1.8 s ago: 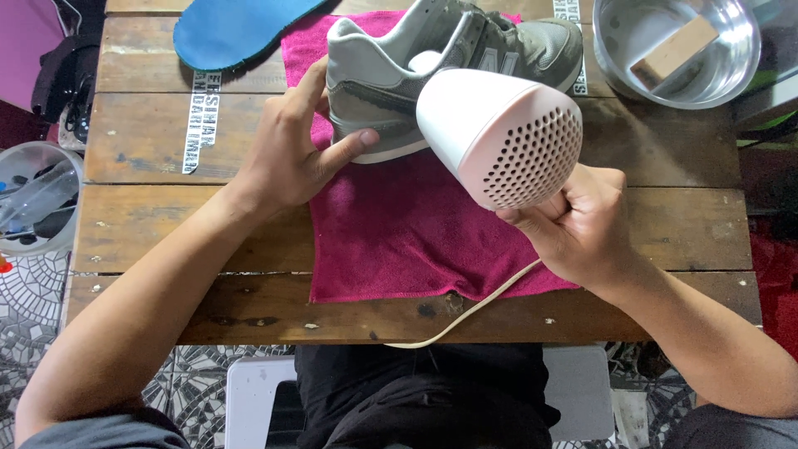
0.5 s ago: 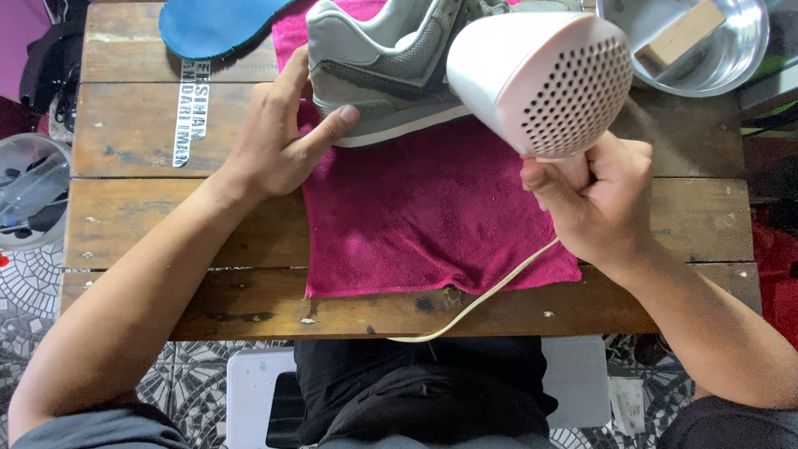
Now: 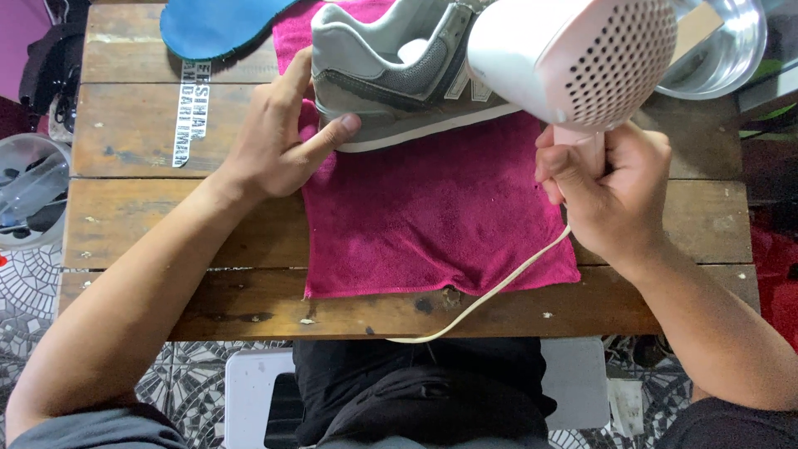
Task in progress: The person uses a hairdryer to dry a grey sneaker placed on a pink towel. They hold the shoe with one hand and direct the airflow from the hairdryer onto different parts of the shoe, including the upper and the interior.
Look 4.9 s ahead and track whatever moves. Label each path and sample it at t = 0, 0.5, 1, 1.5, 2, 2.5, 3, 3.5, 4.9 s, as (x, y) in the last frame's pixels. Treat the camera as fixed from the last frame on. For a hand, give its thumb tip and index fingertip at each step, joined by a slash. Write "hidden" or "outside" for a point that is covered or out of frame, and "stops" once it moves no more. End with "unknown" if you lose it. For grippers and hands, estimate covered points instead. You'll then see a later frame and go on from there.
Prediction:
grey sneaker: (436, 69) (439, 72) (434, 58) (450, 52) (458, 64) (458, 76) stops
white and pink hairdryer: (571, 65) (581, 59) (523, 107) (472, 148) (462, 164) (452, 181) (457, 187) (464, 187) (474, 192)
left hand: (361, 118)/(343, 75) (359, 120)/(344, 74) (361, 110)/(345, 64) (373, 115)/(350, 63) (384, 126)/(355, 70) (392, 149)/(358, 55) (395, 152)/(358, 51) (400, 157)/(360, 53) (399, 160)/(364, 57)
right hand: (549, 147)/(546, 154) (559, 143)/(549, 155) (513, 186)/(577, 201) (485, 208)/(526, 191) (481, 216)/(512, 191) (484, 219)/(500, 196) (484, 227)/(505, 203) (499, 231)/(510, 202) (499, 235)/(507, 191)

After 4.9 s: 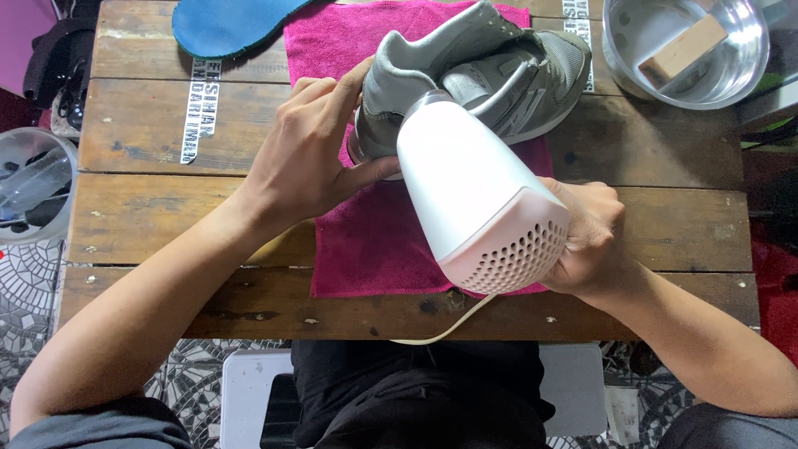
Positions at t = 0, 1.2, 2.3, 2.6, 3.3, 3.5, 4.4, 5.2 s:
grey sneaker: (474, 85) (469, 84) (467, 83) (466, 82) (464, 79) (463, 78) (462, 77) (458, 73)
white and pink hairdryer: (481, 196) (473, 189) (474, 188) (475, 186) (477, 183) (478, 180) (481, 174) (494, 158)
left hand: (409, 163)/(377, 61) (402, 158)/(370, 52) (400, 158)/(369, 54) (397, 154)/(366, 52) (395, 150)/(364, 52) (396, 150)/(367, 53) (388, 143)/(366, 58) (379, 133)/(353, 75)
right hand: (506, 239)/(514, 196) (501, 236)/(527, 216) (501, 229)/(518, 209) (503, 230)/(537, 221) (504, 221)/(545, 226) (502, 223)/(548, 229) (505, 222)/(560, 231) (507, 224)/(563, 220)

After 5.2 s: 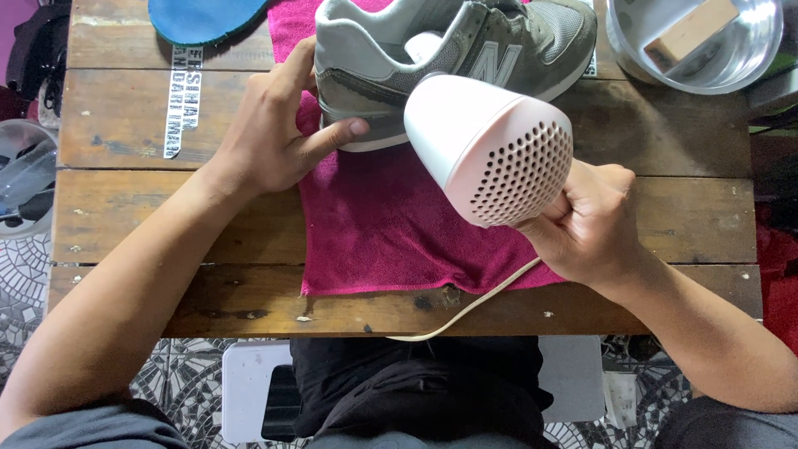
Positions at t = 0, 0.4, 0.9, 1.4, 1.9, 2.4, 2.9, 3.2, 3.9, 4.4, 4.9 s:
grey sneaker: (451, 60) (447, 63) (440, 55) (430, 56) (431, 57) (433, 63) (442, 63) (440, 65) (445, 70) stops
white and pink hairdryer: (490, 150) (491, 149) (503, 130) (518, 114) (543, 95) (572, 67) (559, 76) (556, 78) (579, 62) (590, 58) (576, 71)
left hand: (369, 124)/(340, 64) (363, 124)/(337, 73) (356, 110)/(338, 71) (352, 104)/(342, 58) (351, 103)/(340, 60) (354, 107)/(340, 67) (354, 112)/(337, 72) (367, 102)/(354, 48) stops
right hand: (504, 219)/(562, 214) (504, 216)/(564, 216) (510, 201)/(571, 211) (518, 188)/(576, 206) (534, 178)/(556, 189) (557, 154)/(550, 177) (549, 152)/(552, 180) (541, 149)/(552, 187) (552, 140)/(545, 186) (570, 147)/(551, 177) (560, 150)/(550, 189)

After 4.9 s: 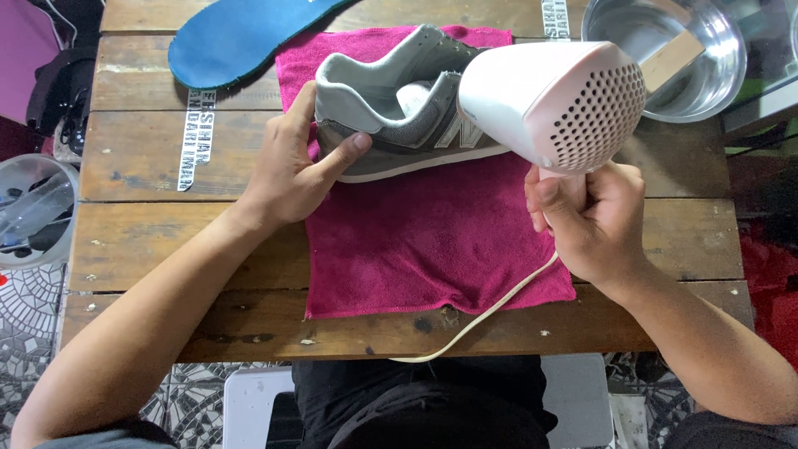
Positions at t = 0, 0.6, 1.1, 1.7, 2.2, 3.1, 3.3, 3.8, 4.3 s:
grey sneaker: (436, 107) (445, 113) (450, 125) (435, 97) stops
white and pink hairdryer: (552, 109) (575, 99) (587, 63) (589, 72) (539, 118) (529, 124) (531, 125) (528, 129) (562, 120)
left hand: (368, 133)/(353, 92) (376, 152)/(352, 79) (378, 172)/(356, 86) (371, 156)/(349, 92) stops
right hand: (541, 179)/(537, 213) (559, 178)/(542, 198) (574, 139)/(559, 179) (572, 154)/(552, 181) (526, 183)/(532, 219) (517, 190)/(524, 217) (518, 188)/(528, 226) (513, 193)/(526, 225) (545, 194)/(535, 205)

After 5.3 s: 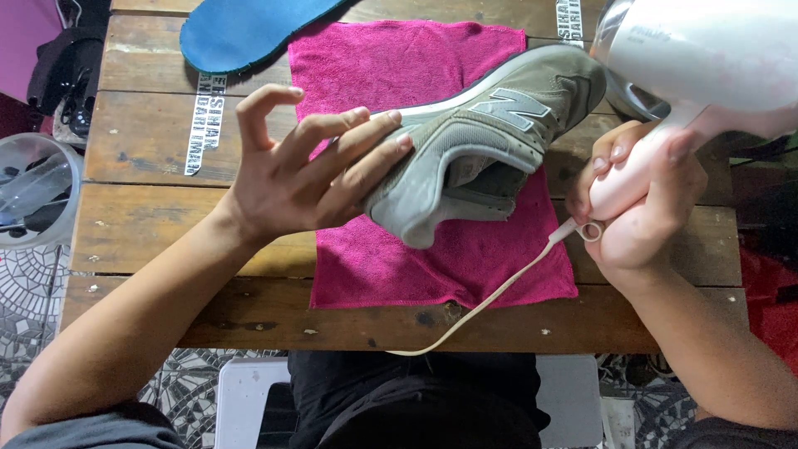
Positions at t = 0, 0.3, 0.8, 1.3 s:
grey sneaker: (484, 143) (467, 111) (408, 105) (420, 99)
white and pink hairdryer: (698, 72) (705, 74) (687, 87) (703, 74)
left hand: (401, 150)/(408, 140) (393, 146)/(419, 148) (449, 248)/(469, 230) (547, 258)/(533, 198)
right hand: (682, 144)/(615, 166) (687, 142)/(615, 165) (641, 156)/(595, 179) (653, 143)/(597, 167)

